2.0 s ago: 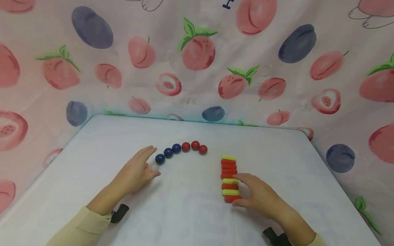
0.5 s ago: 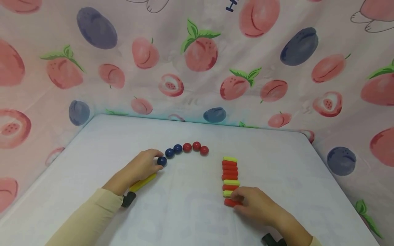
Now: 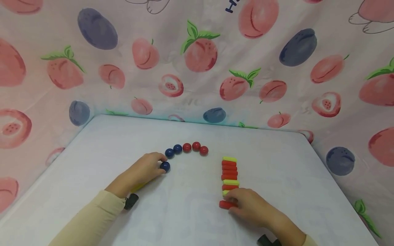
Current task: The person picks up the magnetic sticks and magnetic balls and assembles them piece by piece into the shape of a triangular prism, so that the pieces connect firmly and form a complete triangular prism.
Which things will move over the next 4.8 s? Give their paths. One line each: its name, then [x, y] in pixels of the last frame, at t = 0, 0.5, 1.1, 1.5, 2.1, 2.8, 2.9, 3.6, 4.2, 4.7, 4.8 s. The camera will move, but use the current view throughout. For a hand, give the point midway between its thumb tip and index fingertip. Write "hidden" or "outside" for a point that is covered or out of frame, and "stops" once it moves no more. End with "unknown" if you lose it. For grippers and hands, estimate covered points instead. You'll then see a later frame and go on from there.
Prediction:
blue magnetic ball: [165, 166] [170, 174] [177, 177] [182, 178] [186, 182] [185, 182] [184, 182] [179, 187] hidden hidden hidden
short red magnetic stick: [228, 204] [220, 207] [213, 193] [208, 185] [204, 183] [199, 184] [198, 183] [190, 187] [182, 180] stops
left hand: [168, 166] [173, 173] [180, 177] [184, 179] [189, 183] [188, 184] [187, 184] [190, 189] [184, 182] stops
right hand: [226, 206] [218, 209] [210, 193] [205, 187] [202, 185] [201, 184] [202, 184] [196, 185] [201, 168] [205, 153] [205, 153]

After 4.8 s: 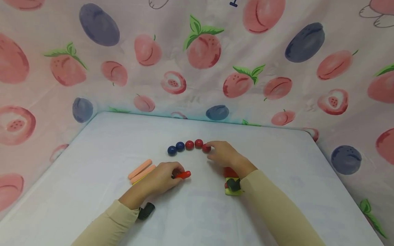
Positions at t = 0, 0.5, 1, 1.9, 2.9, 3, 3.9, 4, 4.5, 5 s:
short red magnetic stick: [183, 176] [183, 176] [182, 176] [184, 177] [179, 177] [179, 177] [173, 179] stops
red magnetic ball: [207, 148] [208, 159] [207, 166] [196, 173] [187, 174] [187, 174] [181, 175] stops
right hand: [208, 151] [207, 158] [206, 166] [195, 174] [189, 174] [189, 173] [221, 176] [224, 180] [231, 191] [232, 196]

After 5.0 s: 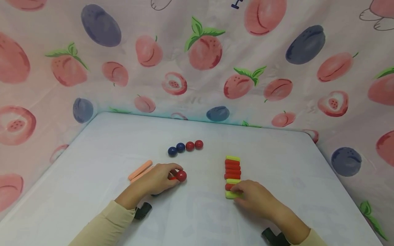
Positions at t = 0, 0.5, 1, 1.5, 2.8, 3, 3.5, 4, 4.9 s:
blue magnetic ball: hidden hidden hidden hidden [156, 198] [157, 197] [157, 201] [162, 206] [173, 210]
short red magnetic stick: [173, 180] [173, 180] [174, 181] [174, 182] [174, 182] [174, 182] [168, 193] [169, 195] [173, 194]
red magnetic ball: [182, 176] [181, 177] [182, 178] [182, 178] [182, 180] [183, 180] [182, 180] [180, 180] [174, 178]
short yellow magnetic stick: [233, 195] [229, 198] [222, 197] [211, 185] [197, 177] [195, 177] [194, 176] [193, 176] [187, 177]
right hand: [233, 197] [230, 200] [223, 198] [210, 186] [194, 178] [194, 178] [193, 176] [192, 175] [188, 177]

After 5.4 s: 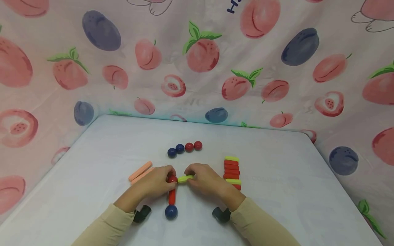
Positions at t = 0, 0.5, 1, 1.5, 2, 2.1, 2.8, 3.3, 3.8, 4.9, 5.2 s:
blue magnetic ball: [171, 212] [170, 213] [173, 210] [171, 210] [169, 211] [169, 211] [169, 211] [170, 210] [172, 210] [177, 209] [182, 205]
red magnetic ball: [172, 180] [172, 179] [168, 179] [167, 177] [165, 178] [166, 177] [165, 178] [166, 178] [167, 178] [165, 185] [166, 184]
short yellow magnetic stick: [185, 178] [185, 178] [178, 176] stops
red magnetic ball: [198, 146] [198, 146] [198, 146] [198, 146] [200, 155] [201, 157] [195, 169] [190, 173] stops
left hand: [177, 181] [181, 179] [176, 179] [176, 179] [176, 180] [176, 180] [176, 181] [177, 181] [177, 180] [174, 193] [175, 192]
right hand: [187, 178] [187, 176] [199, 157] [199, 146] [200, 155] [200, 157] [194, 169] [189, 173] stops

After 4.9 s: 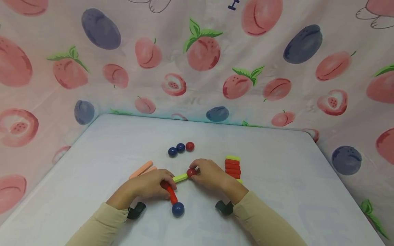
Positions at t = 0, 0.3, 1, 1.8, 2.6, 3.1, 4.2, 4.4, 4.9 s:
blue magnetic ball: [178, 209] [182, 205] [188, 199] stops
short red magnetic stick: [231, 188] [231, 188] [231, 188] [231, 188] [231, 188] [231, 187] [226, 192] [222, 188] [204, 177]
left hand: [174, 193] [175, 191] [179, 183] stops
right hand: [192, 174] [191, 173] [192, 174] [208, 167] [228, 184] [229, 187] [223, 192] [218, 188] [203, 178]

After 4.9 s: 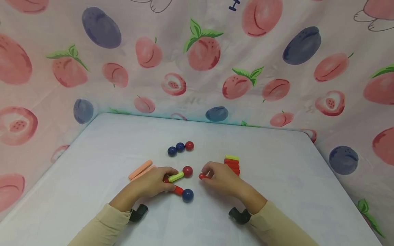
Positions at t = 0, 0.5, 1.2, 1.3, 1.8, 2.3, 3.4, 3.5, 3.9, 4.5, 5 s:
blue magnetic ball: [188, 195] [188, 195] [188, 196] [188, 196] [187, 196] [187, 196] [189, 196] [189, 196] [189, 196] [192, 195] [196, 190]
short red magnetic stick: [204, 176] [199, 175] [196, 176] [196, 177] [197, 181] [195, 183] [191, 181] [191, 181] [189, 181] [190, 181] [192, 178]
right hand: [203, 177] [197, 176] [196, 176] [196, 176] [202, 182] [200, 186] [194, 185] [194, 186] [193, 185] [191, 187] [195, 188]

